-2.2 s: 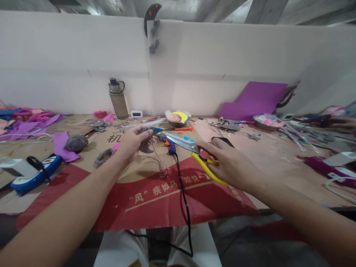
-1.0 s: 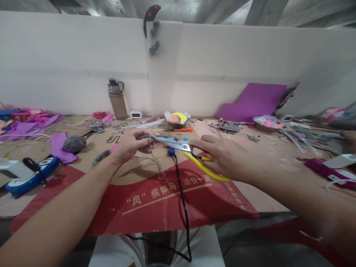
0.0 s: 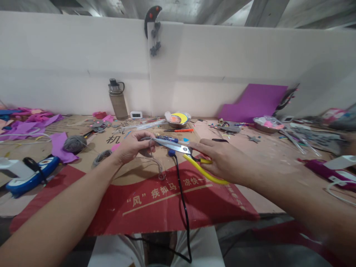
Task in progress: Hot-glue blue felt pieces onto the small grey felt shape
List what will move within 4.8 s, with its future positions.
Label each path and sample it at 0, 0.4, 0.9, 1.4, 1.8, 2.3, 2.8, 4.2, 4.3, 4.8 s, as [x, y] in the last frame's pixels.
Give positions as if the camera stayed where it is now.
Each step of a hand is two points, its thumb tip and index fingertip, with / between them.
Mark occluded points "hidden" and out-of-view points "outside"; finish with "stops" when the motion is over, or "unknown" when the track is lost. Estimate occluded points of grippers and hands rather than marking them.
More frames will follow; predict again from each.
scissors with yellow and red handles: [189, 151] [189, 151] [189, 152] [193, 146] [200, 152] [206, 163] stops
strand of grey yarn: [160, 167] [160, 167] [159, 167] [159, 167] [158, 166] [160, 166] [159, 165] [174, 162] [169, 162] [159, 165]
left hand: [156, 142]/[154, 142] [156, 141]/[154, 141] [156, 141]/[153, 141] [155, 139]/[153, 138] [155, 141]/[159, 141] [157, 143]/[161, 142] [153, 138]/[157, 136] [153, 146]/[150, 141] [158, 138]/[157, 135] [167, 140]/[163, 146]
right hand: [200, 158]/[187, 146] [200, 157]/[187, 145] [199, 158]/[187, 146] [200, 153]/[189, 145] [204, 158]/[204, 152] [169, 146]/[167, 142] [161, 145]/[162, 148] [178, 130]/[181, 133] [173, 132]/[176, 136] [167, 135]/[171, 139]

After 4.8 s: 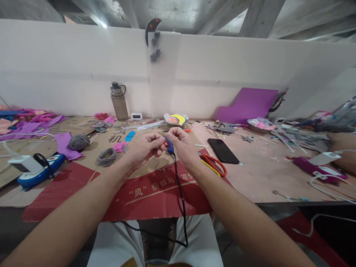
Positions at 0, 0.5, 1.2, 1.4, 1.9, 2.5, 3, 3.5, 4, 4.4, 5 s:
grey felt crescent with blue tip: [143, 146] [143, 151] [143, 151] [143, 151] [147, 138] [150, 129] [151, 149] [149, 149] [146, 136] [146, 136] [149, 139]
strand of grey yarn: [159, 159] [157, 160] [153, 159] [151, 158] [153, 159] [152, 156] [160, 163] [156, 163] stops
left hand: [166, 137]/[162, 143] [149, 129]/[145, 133] [148, 124]/[147, 130] [152, 142]/[144, 139] [146, 144]/[147, 132] [152, 136]/[150, 123] [152, 133]/[155, 127] [153, 135]/[150, 130] [149, 134]/[151, 131] [147, 135]/[150, 133] [150, 139]/[152, 136]
right hand: [166, 133]/[170, 137] [184, 124]/[180, 140] [158, 140]/[155, 145] [161, 141]/[157, 144] [162, 142]/[158, 145] [162, 139]/[157, 142] [164, 136]/[158, 138] [164, 137]/[160, 138] [162, 137]/[159, 139] [164, 136]/[159, 138] [157, 140]/[156, 142]

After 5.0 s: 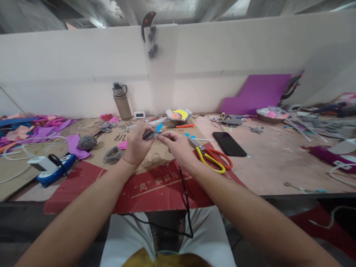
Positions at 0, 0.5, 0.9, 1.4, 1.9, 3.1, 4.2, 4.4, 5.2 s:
scissors with yellow and red handles: [204, 151] [204, 151] [204, 151] [204, 151] [204, 151] [200, 152] [170, 145] stops
grey felt crescent with blue tip: [149, 135] [143, 131] [144, 132] [140, 149] stops
left hand: [152, 135]/[153, 133] [147, 132]/[145, 128] [145, 133]/[146, 129] [157, 135]/[156, 140] [163, 134]/[165, 134] [153, 128]/[152, 133] [154, 131]/[154, 137] [154, 135]/[155, 139] [156, 134]/[158, 134]
right hand: [158, 136]/[157, 139] [157, 142]/[156, 146] [158, 143]/[157, 147] [167, 133]/[166, 132] [163, 136]/[167, 136] [201, 150]/[203, 150] [172, 155]/[171, 144] [174, 153]/[172, 147] [173, 153]/[172, 150]

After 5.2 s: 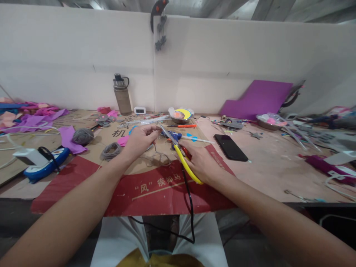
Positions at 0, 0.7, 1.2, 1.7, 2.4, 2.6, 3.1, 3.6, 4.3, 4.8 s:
scissors with yellow and red handles: [179, 148] [222, 167] [235, 168] stops
blue hot glue gun: [175, 136] [175, 136] hidden hidden [175, 119] [173, 120] [175, 119] [175, 119] [177, 118] [176, 134]
left hand: [160, 132]/[162, 132] [150, 123]/[147, 124] [149, 120]/[147, 123] [148, 122]/[147, 127] [145, 123]/[144, 126] [146, 123]/[144, 126] [148, 123]/[146, 126] [147, 123]/[146, 126] [149, 123]/[147, 126] [156, 126]/[154, 128]
right hand: [177, 154]/[176, 150] [224, 165]/[217, 160] unknown

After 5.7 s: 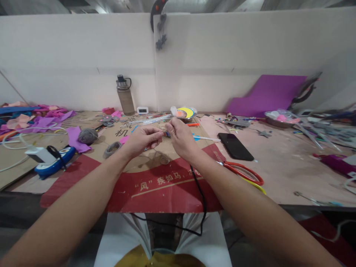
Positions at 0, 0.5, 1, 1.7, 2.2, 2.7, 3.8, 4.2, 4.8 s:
scissors with yellow and red handles: [231, 166] [231, 166] [231, 166] [231, 166] [231, 166] [231, 166] [231, 166] [227, 157] [223, 146]
grey felt crescent with blue tip: [146, 149] hidden hidden [150, 140] [154, 146] [151, 143] [137, 127] [138, 133] [139, 134]
strand of grey yarn: [156, 154] [155, 153] [156, 151] [155, 155] [164, 157] [161, 158] [159, 155] stops
left hand: [165, 132]/[162, 139] [164, 130]/[162, 136] [161, 128]/[161, 135] [154, 144]/[154, 138] [160, 129]/[160, 127] [162, 131]/[158, 129] [144, 124]/[145, 120] [147, 123]/[145, 123] [152, 125]/[150, 124]
right hand: [166, 123]/[171, 131] [181, 112]/[172, 125] [164, 127]/[166, 129] [166, 130]/[166, 132] [166, 127]/[166, 128] [162, 131]/[162, 133] [197, 135]/[196, 140] unknown

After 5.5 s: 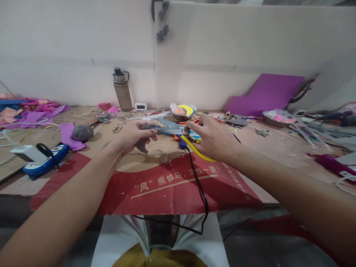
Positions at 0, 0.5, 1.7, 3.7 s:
scissors with yellow and red handles: [186, 133] [183, 136] [226, 157] [228, 157]
grey felt crescent with blue tip: [144, 138] [144, 139] [138, 130] [138, 130]
left hand: [158, 132]/[156, 132] [160, 134]/[157, 134] [148, 121]/[145, 117] [144, 119]/[142, 120]
right hand: [185, 137]/[186, 126] [181, 139]/[181, 128] [226, 160]/[223, 154] unknown

